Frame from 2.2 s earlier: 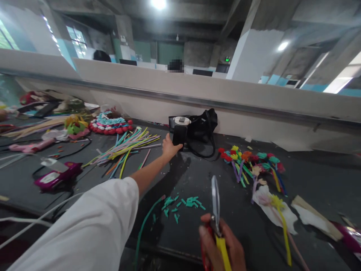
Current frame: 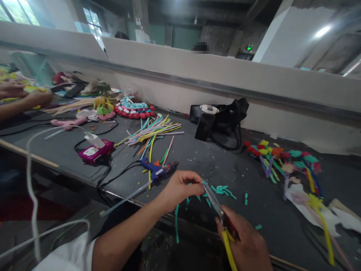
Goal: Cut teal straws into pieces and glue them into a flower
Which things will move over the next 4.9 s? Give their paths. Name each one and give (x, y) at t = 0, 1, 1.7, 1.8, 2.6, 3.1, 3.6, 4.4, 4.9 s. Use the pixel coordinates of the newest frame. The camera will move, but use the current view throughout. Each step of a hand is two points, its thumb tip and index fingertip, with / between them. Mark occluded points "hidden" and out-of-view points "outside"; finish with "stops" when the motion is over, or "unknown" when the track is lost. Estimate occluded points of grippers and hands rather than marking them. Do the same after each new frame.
scissors with yellow and red handles: (222, 221) (225, 225) (225, 227) (229, 224) (243, 219) (230, 220) (219, 219) (222, 219) (227, 221)
short teal straw piece: (203, 183) (205, 187) (207, 187) (209, 189) (209, 188) (209, 187) (204, 180) (204, 181) (207, 185)
left hand: (208, 190)/(205, 189) (209, 194)/(206, 194) (211, 195)/(207, 194) (211, 198)/(208, 199) (218, 221)/(216, 221) (210, 193)/(209, 194) (204, 185)/(203, 187) (205, 185)/(202, 188) (207, 189)/(206, 193)
right hand: (222, 223)/(220, 209) (228, 229)/(224, 214) (227, 230)/(223, 216) (226, 226)/(225, 214) (227, 212)/(228, 202) (222, 216)/(225, 205) (216, 219)/(219, 207) (219, 220)/(220, 208) (219, 218)/(222, 209)

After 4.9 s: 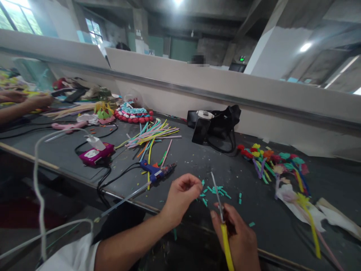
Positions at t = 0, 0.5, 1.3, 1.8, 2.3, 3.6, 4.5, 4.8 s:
scissors with yellow and red handles: (222, 217) (234, 213) (216, 216) (212, 215) (212, 214) (234, 220) (264, 233) (258, 219)
short teal straw piece: (202, 183) (201, 181) (198, 179) (197, 178) (197, 178) hidden hidden hidden
left hand: (203, 187)/(201, 190) (214, 216)/(216, 222) (199, 183)/(197, 185) (199, 183)/(196, 183) (199, 183)/(196, 184) (200, 187)/(202, 189) (218, 191)/(219, 195) (229, 195)/(227, 195)
right hand: (214, 214)/(217, 206) (222, 207)/(223, 199) (210, 215)/(214, 206) (207, 217)/(211, 205) (209, 217)/(212, 205) (224, 217)/(225, 210) (252, 229)/(250, 222) (243, 213)/(245, 202)

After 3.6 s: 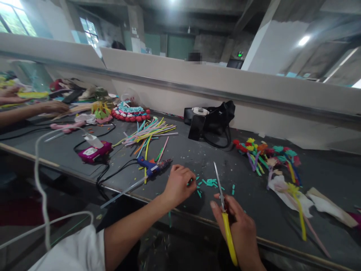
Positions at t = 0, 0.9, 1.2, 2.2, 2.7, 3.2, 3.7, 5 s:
scissors with yellow and red handles: (223, 207) (250, 218) (245, 205) (222, 189) (208, 200) (208, 201) (210, 201) (222, 201)
short teal straw piece: hidden hidden (218, 181) (206, 183) (193, 165) (194, 166) (197, 172) (202, 180)
left hand: (193, 180)/(195, 182) (212, 183)/(212, 186) (218, 185)/(217, 186) (205, 186)/(205, 187) (196, 170)/(194, 170) (197, 171)/(195, 171) (197, 177)/(196, 178) (203, 183)/(202, 183)
right hand: (213, 204)/(216, 199) (239, 214)/(238, 209) (231, 200)/(234, 191) (213, 184)/(215, 178) (205, 200)/(205, 191) (205, 201)/(206, 193) (205, 199)/(207, 195) (211, 196)/(217, 188)

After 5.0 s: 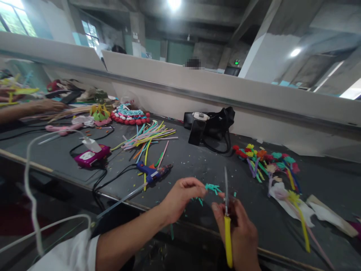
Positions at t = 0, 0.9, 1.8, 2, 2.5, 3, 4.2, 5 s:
scissors with yellow and red handles: (227, 211) (212, 209) (208, 210) (207, 209) (206, 209) (208, 209) (229, 210) (210, 213)
short teal straw piece: (206, 188) (197, 174) (195, 174) (194, 172) (193, 172) (193, 173) hidden (196, 176)
left hand: (208, 192)/(206, 191) (197, 177)/(197, 182) (196, 177)/(195, 183) (195, 176)/(194, 182) (193, 175)/(193, 181) (194, 177)/(194, 182) (208, 210)/(205, 215) (196, 179)/(194, 181)
right hand: (216, 206)/(221, 197) (210, 209)/(210, 199) (208, 212)/(208, 200) (207, 211)/(207, 199) (206, 211)/(205, 199) (209, 210)/(207, 199) (216, 206)/(219, 198) (204, 211)/(208, 203)

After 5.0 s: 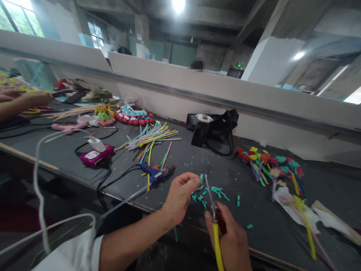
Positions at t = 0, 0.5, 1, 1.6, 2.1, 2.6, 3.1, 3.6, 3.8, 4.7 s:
scissors with yellow and red handles: (214, 215) (211, 215) (212, 217) (231, 230) (223, 224) (217, 223) (220, 223) (258, 229) (266, 228) (235, 211)
left hand: (201, 180)/(200, 183) (201, 179)/(199, 182) (202, 180)/(200, 183) (194, 182)/(194, 183) (209, 182)/(206, 185) (208, 183)/(205, 185) (205, 183)/(203, 185) (198, 187)/(197, 188) (201, 184)/(205, 184) (212, 173)/(212, 177)
right hand: (209, 213)/(212, 205) (207, 215)/(208, 205) (205, 216)/(205, 209) (219, 225)/(218, 218) (217, 222)/(220, 212) (211, 221)/(213, 212) (212, 220)/(212, 216) (243, 220)/(241, 217) (252, 220)/(248, 216) (226, 210)/(225, 203)

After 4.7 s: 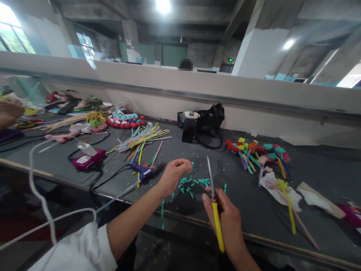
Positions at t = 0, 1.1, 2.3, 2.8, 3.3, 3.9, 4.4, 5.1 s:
scissors with yellow and red handles: (213, 197) (197, 199) (193, 199) (213, 195) (213, 195) (196, 198) (197, 197) (206, 195)
short teal straw piece: (192, 165) (182, 165) (179, 166) hidden hidden (179, 163) (179, 165) (186, 172)
left hand: (192, 165)/(193, 169) (183, 167)/(181, 169) (180, 168)/(179, 170) (194, 198)/(195, 201) (192, 198)/(193, 200) (179, 167)/(180, 168) (180, 168)/(180, 172) (185, 175)/(185, 179)
right hand: (204, 197)/(205, 191) (196, 200)/(196, 192) (190, 198)/(189, 195) (199, 191)/(205, 186) (199, 191)/(203, 187) (191, 198)/(196, 189) (195, 197)/(197, 189) (195, 193)/(202, 186)

